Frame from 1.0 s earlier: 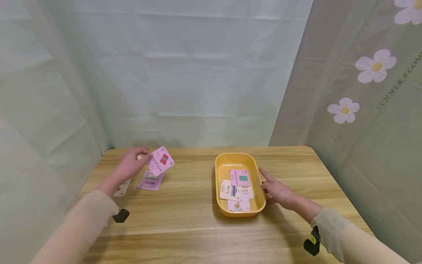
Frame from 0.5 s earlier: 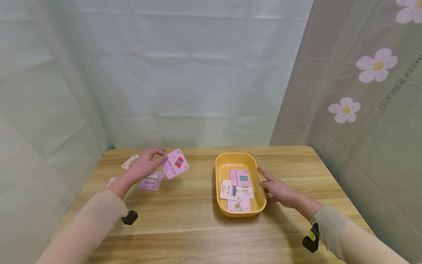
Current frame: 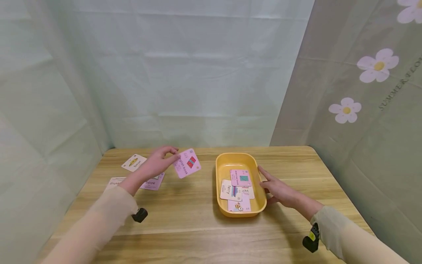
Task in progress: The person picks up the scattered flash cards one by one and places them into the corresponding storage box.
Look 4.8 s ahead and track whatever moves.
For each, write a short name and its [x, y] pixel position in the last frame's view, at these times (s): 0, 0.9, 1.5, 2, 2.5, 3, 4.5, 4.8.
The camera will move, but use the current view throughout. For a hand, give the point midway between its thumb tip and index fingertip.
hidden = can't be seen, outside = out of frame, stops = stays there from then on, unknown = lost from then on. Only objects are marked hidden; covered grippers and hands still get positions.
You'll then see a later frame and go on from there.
pink flash card with red book picture: [187, 163] [208, 162] [223, 160] [229, 161] [232, 166] [232, 170] [230, 174] [230, 174]
left hand: [171, 157] [195, 156] [210, 153] [217, 154] [222, 159] [222, 162] [224, 152] [222, 149]

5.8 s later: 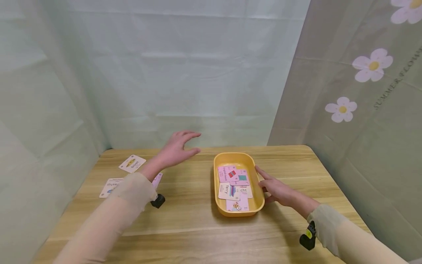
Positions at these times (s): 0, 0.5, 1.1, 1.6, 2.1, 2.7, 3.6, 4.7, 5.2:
purple flash card with open book picture: [157, 180] [157, 180] [157, 180] [157, 180] [157, 180] [157, 180] [152, 181] [145, 180] [146, 180]
left hand: [193, 142] [180, 144] [161, 149] [151, 154] [146, 170] [147, 180] [146, 183] [140, 173] [140, 170]

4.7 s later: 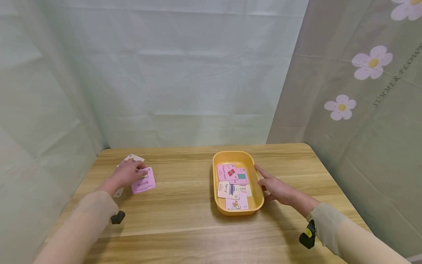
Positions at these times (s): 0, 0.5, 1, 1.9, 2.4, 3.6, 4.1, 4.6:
purple flash card with open book picture: [143, 180] [144, 180] [149, 178] [161, 168] [169, 165] [200, 161] [213, 163] [227, 168]
left hand: [138, 172] [138, 169] [141, 168] [152, 159] [160, 156] [191, 152] [207, 153] [219, 157]

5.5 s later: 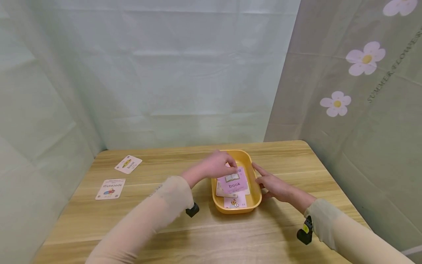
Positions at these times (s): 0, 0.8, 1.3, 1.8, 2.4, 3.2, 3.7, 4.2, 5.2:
purple flash card with open book picture: [233, 181] [239, 192] [241, 197] stops
left hand: [230, 172] [236, 184] [239, 189] [239, 185] [239, 168] [231, 152] [218, 151] [199, 154] [146, 171]

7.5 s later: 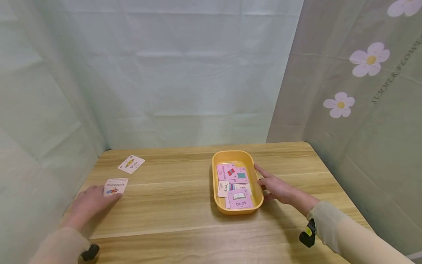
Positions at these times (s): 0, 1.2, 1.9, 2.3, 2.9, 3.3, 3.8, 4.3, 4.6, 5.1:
white spaceship flash card: [115, 188] [117, 187] [117, 186] [118, 187] [119, 185] [123, 181] [129, 176] [141, 173] [150, 173] [164, 173]
left hand: [103, 190] [102, 191] [101, 187] [98, 184] [99, 181] [103, 177] [110, 172] [123, 170] [132, 170] [147, 169]

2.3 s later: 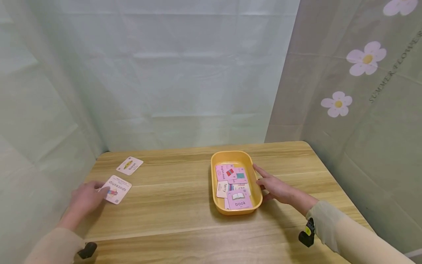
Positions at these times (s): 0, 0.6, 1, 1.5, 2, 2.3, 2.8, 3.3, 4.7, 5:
white spaceship flash card: [115, 189] [117, 187] [120, 183] [127, 178] [138, 176] [146, 175] [160, 174] [171, 171] [207, 165] [217, 168]
left hand: [96, 186] [97, 183] [101, 179] [108, 174] [122, 171] [130, 172] [146, 170] [158, 167] [195, 160] [204, 163]

